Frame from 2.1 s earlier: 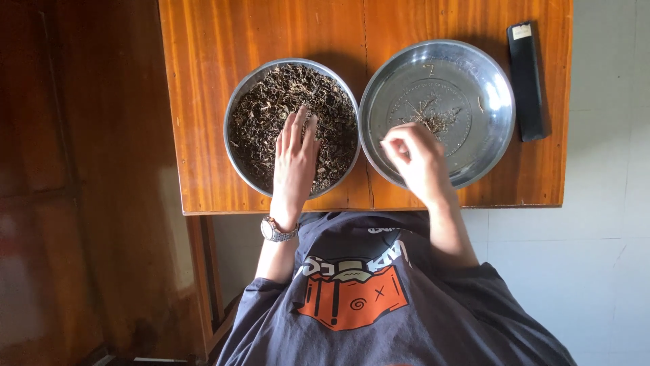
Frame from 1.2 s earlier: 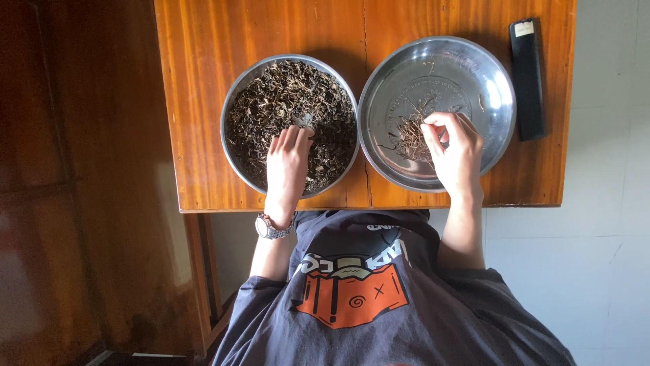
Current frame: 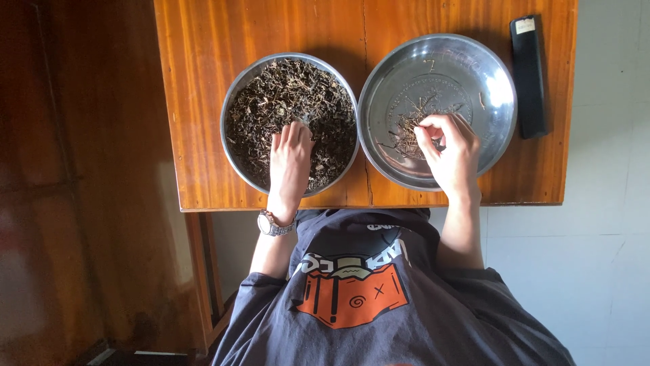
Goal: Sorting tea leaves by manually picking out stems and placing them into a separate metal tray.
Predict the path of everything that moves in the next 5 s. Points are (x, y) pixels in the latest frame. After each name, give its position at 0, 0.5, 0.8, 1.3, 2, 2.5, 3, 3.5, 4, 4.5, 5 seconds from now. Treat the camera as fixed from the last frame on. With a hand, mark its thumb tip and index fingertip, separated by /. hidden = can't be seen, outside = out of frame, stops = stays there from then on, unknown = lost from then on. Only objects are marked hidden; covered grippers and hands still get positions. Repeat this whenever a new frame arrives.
thin brown tea stem: hidden hidden (311, 139) (313, 137) (308, 150) (314, 156) (314, 159) (312, 159) (323, 160) (336, 157) (338, 163)
left hand: (311, 142)/(307, 139) (316, 141)/(306, 140) (316, 140)/(306, 138) (314, 139)/(309, 134) (306, 147)/(303, 146) (314, 159)/(309, 159) (308, 161)/(303, 156) (306, 155)/(301, 147) (306, 147)/(303, 138) (312, 142)/(303, 133) (311, 144)/(304, 146)
right hand: (417, 128)/(422, 126) (414, 130)/(418, 129) (411, 131)/(414, 130) (404, 132)/(407, 131) (353, 153)/(352, 147) (318, 159)/(316, 152) (320, 159)/(320, 155) (313, 169)/(314, 158) (328, 159)/(328, 155) (339, 158)/(339, 152) (341, 162)/(341, 159)

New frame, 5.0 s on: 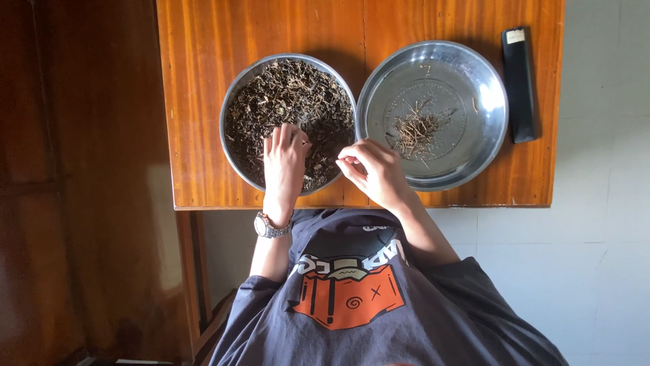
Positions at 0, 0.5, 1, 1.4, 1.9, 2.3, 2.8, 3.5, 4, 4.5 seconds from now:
thin brown tea stem: (337, 161) (354, 197) (367, 215) hidden hidden hidden hidden hidden hidden hidden
thin brown tea stem: hidden hidden hidden (305, 161) (347, 169) (389, 149) (420, 142) hidden hidden hidden
left hand: (309, 143)/(302, 145) (301, 151)/(299, 149) (298, 164)/(303, 163) (304, 162)/(302, 165) (344, 171)/(339, 174) (329, 147)/(319, 127) (316, 152)/(314, 151) (311, 147)/(310, 147) (307, 147)/(308, 151) (311, 154)/(311, 154)
right hand: (340, 160)/(340, 156) (358, 196)/(359, 194) (371, 213)/(371, 213) (364, 196)/(364, 195) (348, 173)/(350, 164) (393, 149)/(394, 149) (424, 140)/(426, 140) (353, 158)/(353, 153) (323, 153)/(324, 141) (315, 152)/(320, 149)

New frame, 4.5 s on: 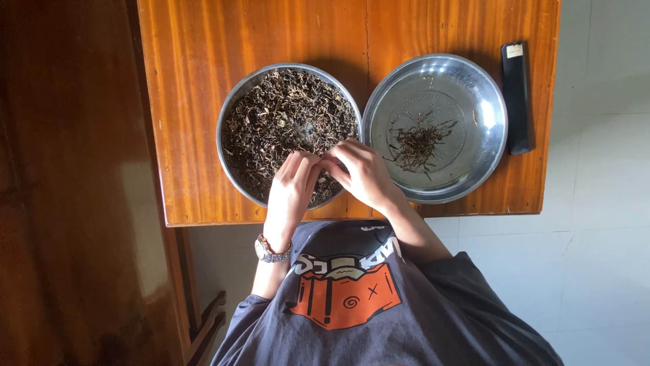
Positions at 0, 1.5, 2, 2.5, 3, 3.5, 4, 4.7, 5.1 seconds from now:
thin brown tea stem: hidden hidden (322, 157) (329, 160) (339, 166) (334, 164) (330, 165) (327, 165) (333, 169)
left hand: (319, 164)/(319, 164) (322, 161)/(315, 162) (323, 157)/(318, 159) (324, 161)/(322, 162) (336, 169)/(333, 167) (328, 166)/(326, 164) (325, 167)/(324, 167) (323, 168)/(322, 167) (329, 171)/(329, 171)
right hand: (322, 161)/(326, 158) (424, 145)/(429, 146) (387, 155)/(386, 152) (338, 163)/(341, 156) (337, 166)/(341, 164) (337, 163)/(338, 162) (336, 165)/(336, 164) (332, 167)/(332, 164) (333, 171)/(337, 173)

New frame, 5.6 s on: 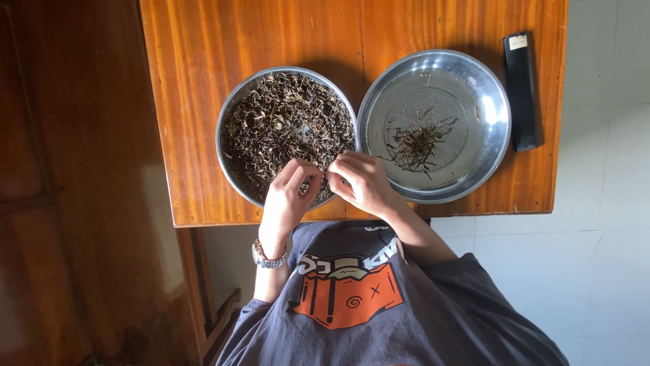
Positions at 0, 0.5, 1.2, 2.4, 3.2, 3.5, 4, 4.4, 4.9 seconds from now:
thin brown tea stem: (326, 173) (318, 169) (347, 157) hidden hidden hidden hidden hidden hidden
thin brown tea stem: hidden hidden hidden (315, 161) (322, 171) (353, 150) (421, 138) hidden hidden
left hand: (320, 174)/(320, 176) (299, 167)/(300, 167) (321, 164)/(310, 152) (315, 163)/(308, 166) (327, 173)/(316, 170) (315, 163)/(303, 157) (307, 162)/(302, 155) stops
right hand: (328, 171)/(331, 178) (319, 166)/(325, 165) (358, 159)/(356, 155) (394, 149)/(392, 149) (324, 170)/(327, 170) (363, 152)/(362, 149) (425, 138)/(424, 134) (421, 142)/(421, 139) (395, 147)/(393, 144)

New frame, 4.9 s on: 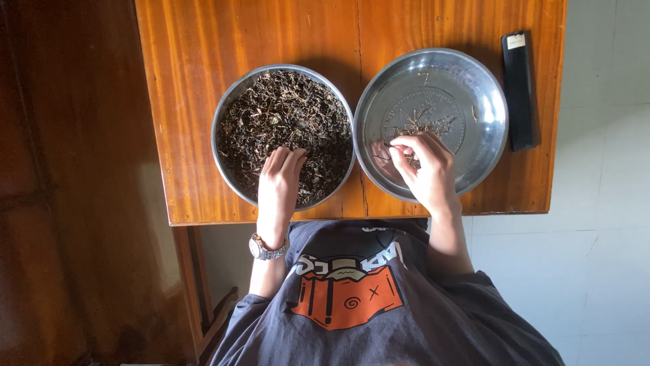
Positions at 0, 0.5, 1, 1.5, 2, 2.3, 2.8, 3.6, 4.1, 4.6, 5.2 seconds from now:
thin brown tea stem: hidden (310, 161) (330, 167) (322, 159) (335, 153) (366, 149) (409, 136) hidden hidden hidden hidden
left hand: (303, 158)/(304, 155) (309, 162)/(308, 158) (324, 170)/(324, 169) (296, 162)/(298, 161) (309, 162)/(314, 158) (309, 164)/(313, 161) (314, 168)/(312, 168) (329, 176)/(323, 176) stops
right hand: (395, 147)/(393, 144) (343, 165)/(341, 158) (332, 171)/(332, 164) (324, 162)/(324, 159) (345, 157)/(341, 152) (371, 152)/(372, 148) (412, 135)/(414, 135) (330, 180)/(332, 172) stops

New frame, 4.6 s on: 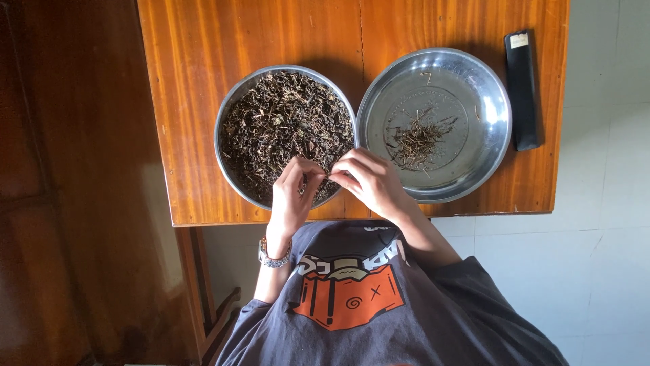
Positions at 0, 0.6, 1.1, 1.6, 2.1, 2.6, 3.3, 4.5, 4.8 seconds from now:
thin brown tea stem: (327, 176) (329, 174) (332, 175) (330, 173) (328, 170) (327, 170) (329, 169) (405, 144) hidden
left hand: (323, 173)/(321, 173) (327, 173)/(324, 174) (329, 175)/(326, 177) (325, 173)/(325, 174) (322, 171)/(321, 170) (319, 170)/(319, 173) (322, 172)/(321, 176) (301, 156)/(291, 141) (299, 158)/(296, 159)
right hand: (332, 175)/(334, 170) (331, 177)/(333, 173) (332, 177)/(334, 174) (332, 174)/(333, 173) (331, 171)/(331, 168) (329, 171)/(332, 167) (331, 171)/(334, 167) (411, 142)/(412, 145) (431, 139)/(438, 152)

